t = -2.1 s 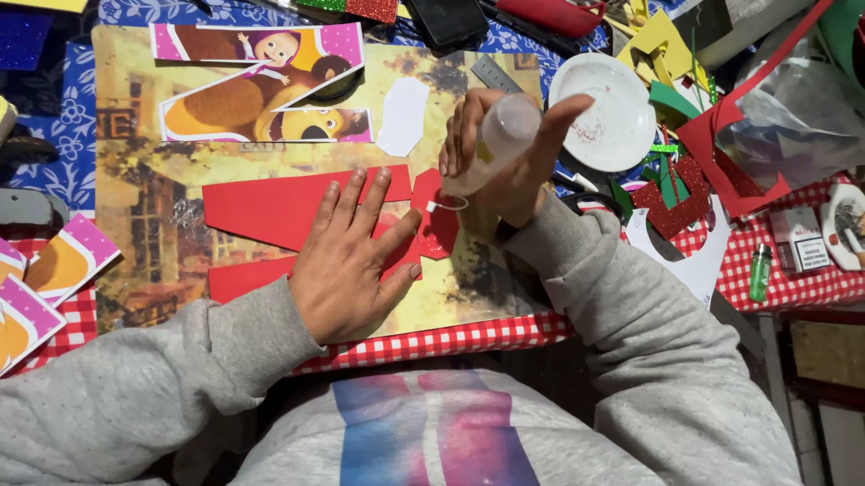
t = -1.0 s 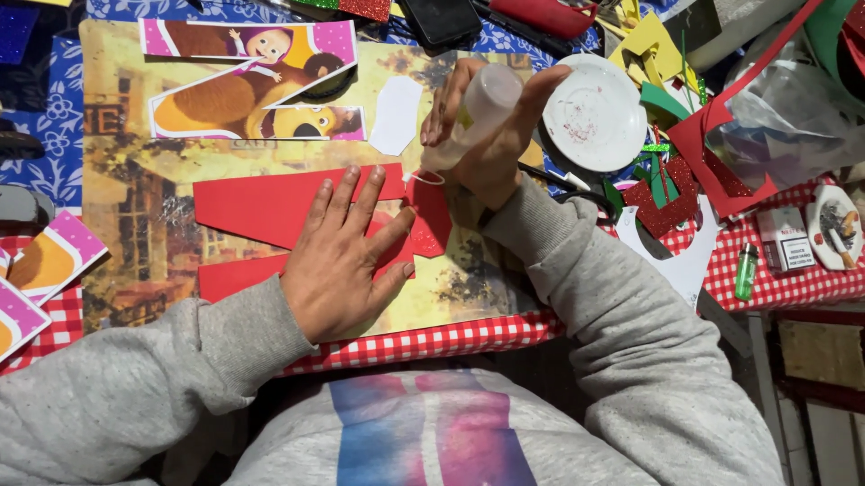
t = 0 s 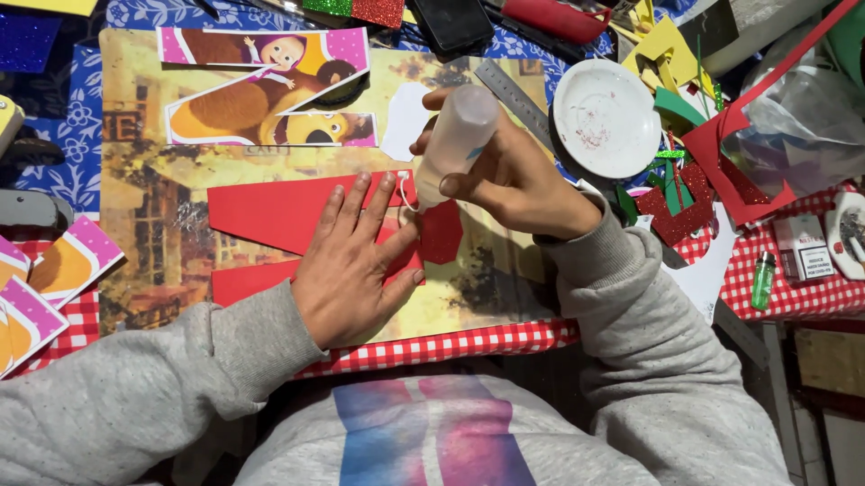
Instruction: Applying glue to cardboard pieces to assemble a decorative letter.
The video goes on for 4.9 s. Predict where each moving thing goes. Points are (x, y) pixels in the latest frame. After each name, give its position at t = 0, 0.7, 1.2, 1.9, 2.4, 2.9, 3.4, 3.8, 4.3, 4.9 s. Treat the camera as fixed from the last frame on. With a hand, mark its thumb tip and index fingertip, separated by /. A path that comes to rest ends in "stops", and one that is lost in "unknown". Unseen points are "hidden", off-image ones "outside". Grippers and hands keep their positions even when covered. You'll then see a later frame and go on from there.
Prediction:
translucent glue bottle: (454, 143) (473, 144) (475, 143) (490, 129) (466, 156) (462, 165) (462, 176) (486, 157) (475, 167) (492, 103)
left hand: (418, 275)/(410, 224) (418, 276)/(404, 216) (417, 275)/(402, 215) (416, 273)/(409, 211) (417, 274)/(413, 206) (415, 274)/(404, 212) (414, 276)/(396, 217) (417, 276)/(395, 215) (417, 276)/(395, 212) (379, 291)/(378, 247)
right hand: (439, 191)/(428, 103) (435, 177)/(465, 137) (432, 173)/(473, 136) (443, 151)/(484, 121) (427, 190)/(464, 152) (424, 206)/(465, 162) (425, 214)/(459, 172) (442, 192)/(474, 155) (441, 206)/(462, 165) (470, 137)/(471, 84)

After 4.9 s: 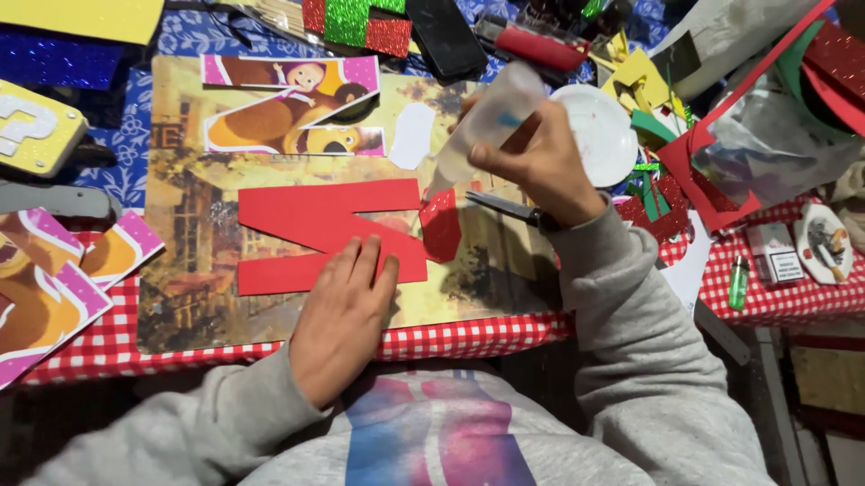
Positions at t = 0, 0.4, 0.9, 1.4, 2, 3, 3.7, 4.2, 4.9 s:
translucent glue bottle: (487, 127) (451, 148) (447, 140) (445, 145) (402, 124) (297, 129) (288, 131) (295, 131) (211, 148)
left hand: (386, 298)/(386, 256) (382, 254)/(372, 216) (385, 258)/(375, 213) (385, 257)/(376, 212) (384, 257)/(373, 228) (367, 266)/(370, 213) (369, 270)/(370, 218) (371, 272)/(371, 219) (378, 279)/(378, 238)
right hand: (468, 155)/(468, 112) (422, 182)/(431, 141) (415, 164)/(432, 134) (414, 174)/(428, 148) (370, 157)/(386, 115) (269, 175)/(277, 121) (262, 178)/(274, 130) (268, 179)/(283, 131) (184, 199)/(175, 122)

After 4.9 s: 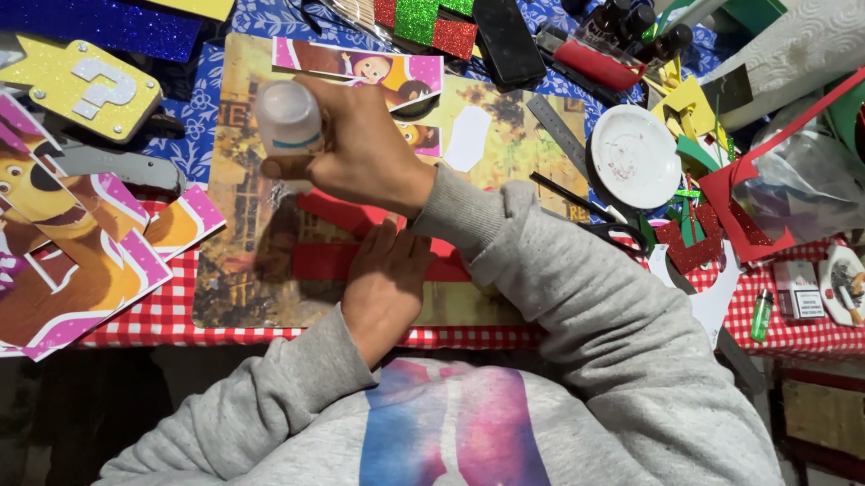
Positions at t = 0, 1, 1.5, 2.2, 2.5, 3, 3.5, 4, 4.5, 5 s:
translucent glue bottle: (291, 128) (330, 117) (327, 125) (361, 155) (311, 130) (303, 131) (391, 178) (338, 125) (466, 146) (418, 147)
left hand: (417, 276)/(421, 236) (414, 268)/(422, 218) (415, 267)/(420, 221) (401, 285)/(407, 257) (406, 280)/(405, 256) (408, 281)/(406, 256) (406, 282)/(406, 253) (407, 283)/(406, 260) stops
right hand: (260, 174)/(262, 99) (298, 156)/(309, 105) (293, 169)/(306, 115) (329, 200)/(346, 147) (278, 168)/(295, 114) (271, 171)/(285, 122) (365, 218)/(376, 176) (303, 163)/(319, 116) (435, 176)/(449, 146) (387, 180)/(408, 149)

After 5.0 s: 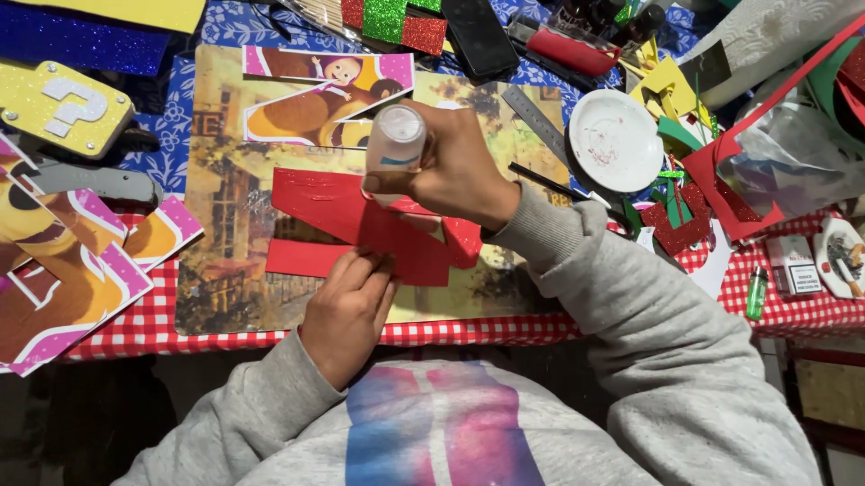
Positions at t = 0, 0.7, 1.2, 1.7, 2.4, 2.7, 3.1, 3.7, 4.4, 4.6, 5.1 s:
translucent glue bottle: (395, 150) (386, 146) (447, 137) (465, 150) (444, 150) (375, 148) (323, 144) (418, 179) (405, 169) (391, 156) (479, 203)
right hand: (367, 183)/(385, 152) (356, 181)/(370, 143) (414, 169)/(429, 134) (436, 179)/(448, 150) (414, 183)/(429, 147) (345, 188)/(358, 149) (292, 189)/(305, 126) (388, 209)/(407, 181) (373, 199)/(392, 160) (358, 189)/(382, 151) (447, 235)/(463, 211)

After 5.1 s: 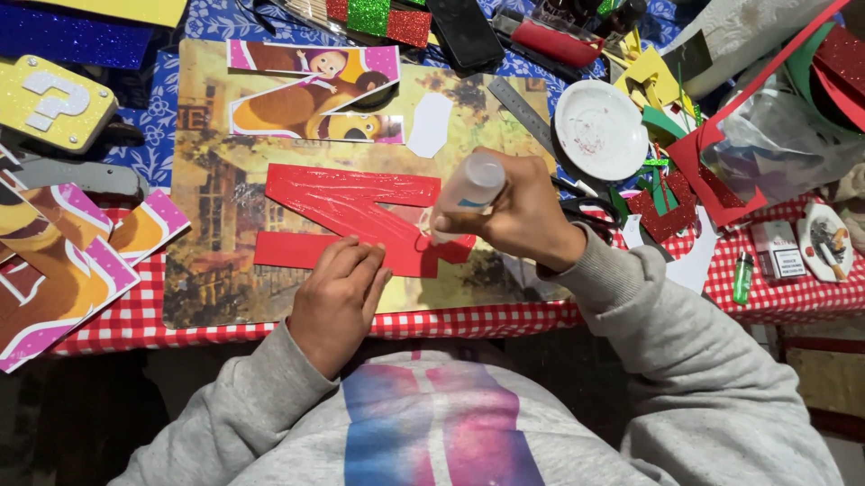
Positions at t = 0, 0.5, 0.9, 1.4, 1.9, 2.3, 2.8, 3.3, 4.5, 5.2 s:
translucent glue bottle: (468, 192) (457, 208) (445, 190) (407, 196) (369, 192) (356, 172) (341, 160) (464, 206) (440, 204) (352, 207)
left hand: (388, 274)/(382, 252) (389, 275)/(383, 254) (384, 293)/(381, 277) (382, 298)/(381, 272) (384, 297)/(385, 269) (386, 297)/(384, 270) (386, 295)/(384, 271) (389, 296)/(385, 269) (390, 299)/(380, 263) (384, 303)/(380, 271)
right hand: (436, 224)/(452, 200) (425, 242)/(439, 217) (414, 218)/(430, 194) (374, 231)/(398, 201) (338, 229)/(362, 188) (325, 210)/(344, 166) (308, 198)/(326, 150) (430, 235)/(450, 211) (408, 240)/(427, 210) (325, 252)/(346, 208)

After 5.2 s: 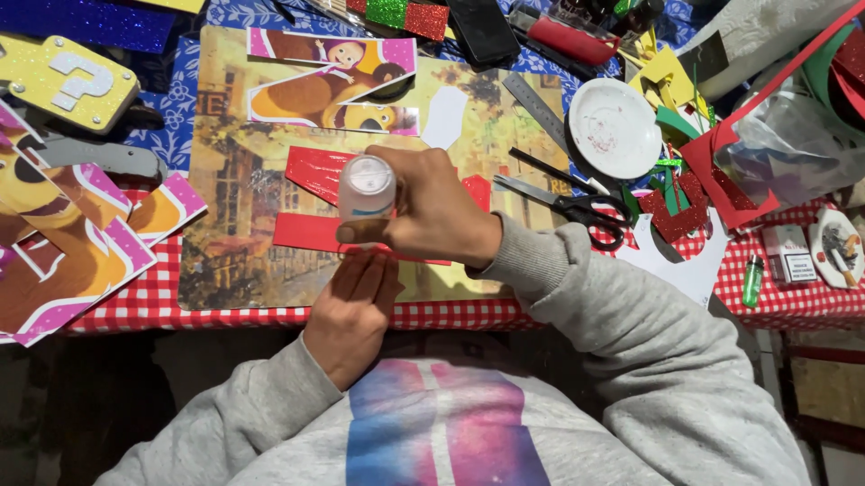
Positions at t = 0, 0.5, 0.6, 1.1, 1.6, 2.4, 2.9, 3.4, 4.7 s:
translucent glue bottle: (366, 196) (310, 194) (299, 191) (283, 173) (273, 176) (280, 164) (352, 174) (315, 178) (330, 197)
left hand: (392, 294)/(390, 262) (385, 303)/(389, 264) (392, 298)/(389, 264) (386, 308)/(395, 274) (381, 320)/(377, 328) (381, 318)/(375, 324) (388, 306)/(391, 295) (380, 320)/(374, 326) (382, 309)/(393, 273)
right hand: (338, 239)/(360, 197) (284, 240)/(303, 191) (273, 237)/(293, 187) (254, 218)/(267, 164) (246, 220)/(263, 171) (252, 206)/(266, 155) (321, 216)/(343, 176) (283, 222)/(299, 172) (302, 241)/(322, 195)

